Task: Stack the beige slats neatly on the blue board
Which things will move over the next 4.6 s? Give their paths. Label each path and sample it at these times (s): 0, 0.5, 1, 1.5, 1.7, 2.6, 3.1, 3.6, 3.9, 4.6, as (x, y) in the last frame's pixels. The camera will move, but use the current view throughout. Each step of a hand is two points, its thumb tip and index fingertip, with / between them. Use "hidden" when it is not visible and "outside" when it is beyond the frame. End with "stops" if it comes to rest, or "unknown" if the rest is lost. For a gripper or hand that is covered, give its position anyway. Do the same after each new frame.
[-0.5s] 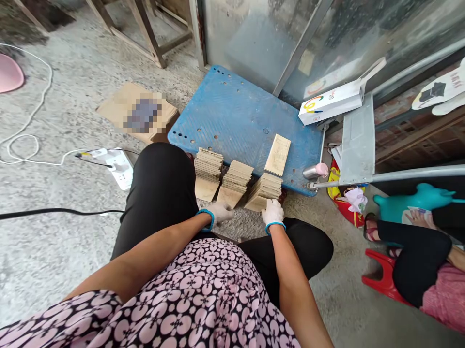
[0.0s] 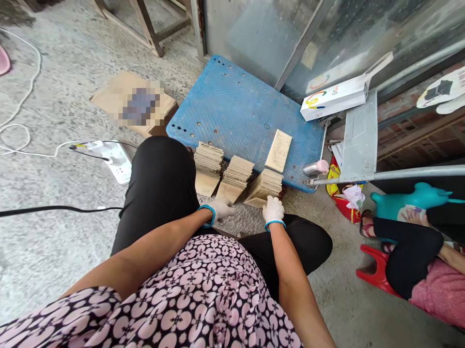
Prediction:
beige slat: (258, 202) (255, 205) (254, 210) (249, 210) (247, 204) (244, 187) (276, 152) stops
left hand: (233, 214)/(232, 212) (234, 215)/(232, 214) (238, 207)/(240, 198) (244, 206)/(245, 208) (244, 201)/(244, 203) (241, 187)/(240, 188) unknown
right hand: (265, 206)/(268, 202) (257, 211)/(258, 211) (265, 211)/(262, 209) (262, 197)/(262, 191) (267, 185)/(273, 171) (231, 198)/(256, 184) (266, 154)/(286, 150) (270, 150)/(287, 148) stops

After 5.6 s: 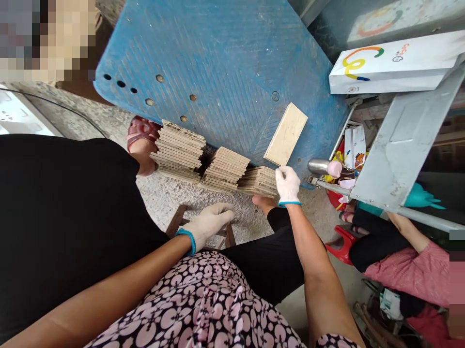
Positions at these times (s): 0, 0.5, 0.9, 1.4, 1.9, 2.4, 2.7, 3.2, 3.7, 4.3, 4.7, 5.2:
beige slat: hidden (251, 193) (247, 197) (250, 205) (247, 221) (242, 204) (242, 201) (247, 197) (294, 147) (288, 136) stops
left hand: (233, 216)/(236, 213) (233, 221)/(235, 219) (235, 224)/(237, 221) (230, 216)/(232, 210) (238, 228)/(240, 219) (236, 215)/(236, 211) (236, 214)/(239, 208) (242, 214)/(244, 206) (232, 213)/(234, 209) (227, 203)/(228, 201) (227, 203)/(227, 202) (231, 205)/(232, 202)
right hand: (279, 170)/(277, 170) (260, 200)/(260, 195) (257, 206)/(258, 202) (258, 207)/(260, 207) (264, 211)/(269, 211) (246, 209)/(277, 181) (224, 221)/(262, 193) (234, 208)/(263, 186) (282, 146)/(303, 142) (276, 134)/(297, 133) (274, 134)/(297, 134) (284, 136)/(297, 135)

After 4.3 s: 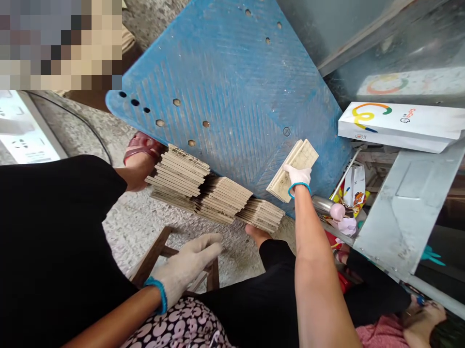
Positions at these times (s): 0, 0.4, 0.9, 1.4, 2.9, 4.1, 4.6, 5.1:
beige slat: hidden hidden hidden (248, 236) (248, 287) (271, 216) (294, 188) (302, 175)
left hand: (222, 245)/(223, 239) (222, 245)/(222, 239) (227, 249)/(228, 240) (230, 263)/(231, 254) (230, 263)/(229, 235) (265, 207)/(264, 200) (271, 199)/(266, 195) (244, 237)/(241, 225)
right hand: (283, 167)/(303, 168) (281, 168)/(303, 170) (292, 172)/(305, 172) (260, 236)/(259, 231) (256, 252)/(256, 252) (236, 214)/(273, 191) (263, 183)/(290, 172) (284, 173)/(305, 176)

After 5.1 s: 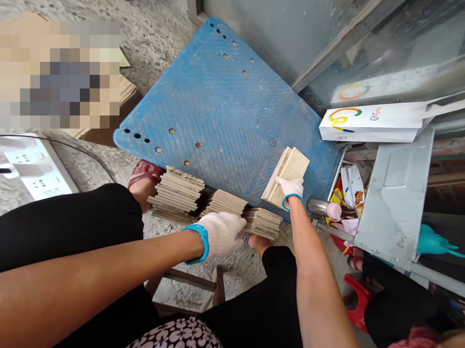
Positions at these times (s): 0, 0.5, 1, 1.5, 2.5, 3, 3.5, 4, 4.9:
beige slat: hidden hidden hidden hidden (255, 233) (252, 234) (248, 237) (260, 251) (256, 207)
left hand: (239, 243)/(237, 232) (231, 248)/(230, 238) (229, 250)/(228, 241) (226, 254)/(226, 242) (226, 250)/(224, 240) (222, 247)/(222, 238) (224, 245)/(223, 236) (250, 262)/(253, 243) (266, 209)/(266, 202)
right hand: (275, 180)/(297, 180) (271, 179)/(295, 179) (275, 176)/(296, 178) (273, 170)/(300, 172) (265, 240)/(263, 238) (261, 246)/(262, 241) (256, 246)/(257, 245) (283, 244)/(282, 247) (233, 226)/(271, 199)

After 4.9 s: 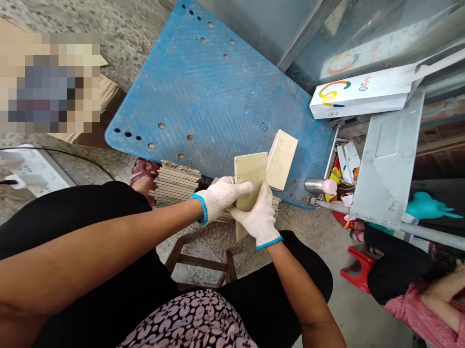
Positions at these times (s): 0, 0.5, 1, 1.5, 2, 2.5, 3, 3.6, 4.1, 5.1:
beige slat: (251, 189) (287, 159) (280, 158) (283, 158) (283, 158) (283, 158) (283, 158) (283, 158) (283, 158) hidden
beige slat: hidden hidden hidden hidden (265, 216) (265, 217) (264, 224) (261, 226) (277, 205) (287, 161)
left hand: (259, 188)/(260, 184) (248, 205)/(246, 204) (242, 204)/(240, 206) (249, 205)/(246, 200) (257, 227)/(255, 220) (257, 207)/(254, 212) (258, 225)/(253, 225) (263, 218)/(256, 222) (275, 177)/(271, 178) (278, 166)/(277, 163)
right hand: (231, 208)/(265, 181) (273, 160)/(296, 155) (268, 157)/(292, 156) (282, 176)/(291, 170) (275, 229)/(274, 228) unknown

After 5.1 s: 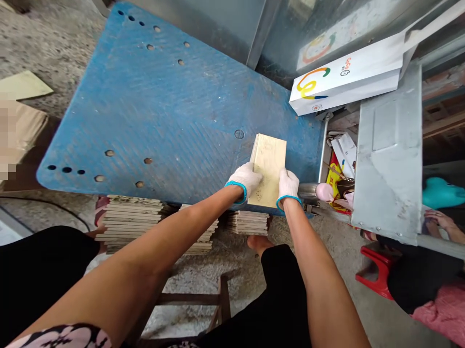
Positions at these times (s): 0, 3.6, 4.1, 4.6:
beige slat: hidden hidden (245, 244) (252, 270)
left hand: (260, 177)/(260, 174) (234, 265)/(231, 236) (231, 257)/(234, 234) (243, 269)/(246, 250)

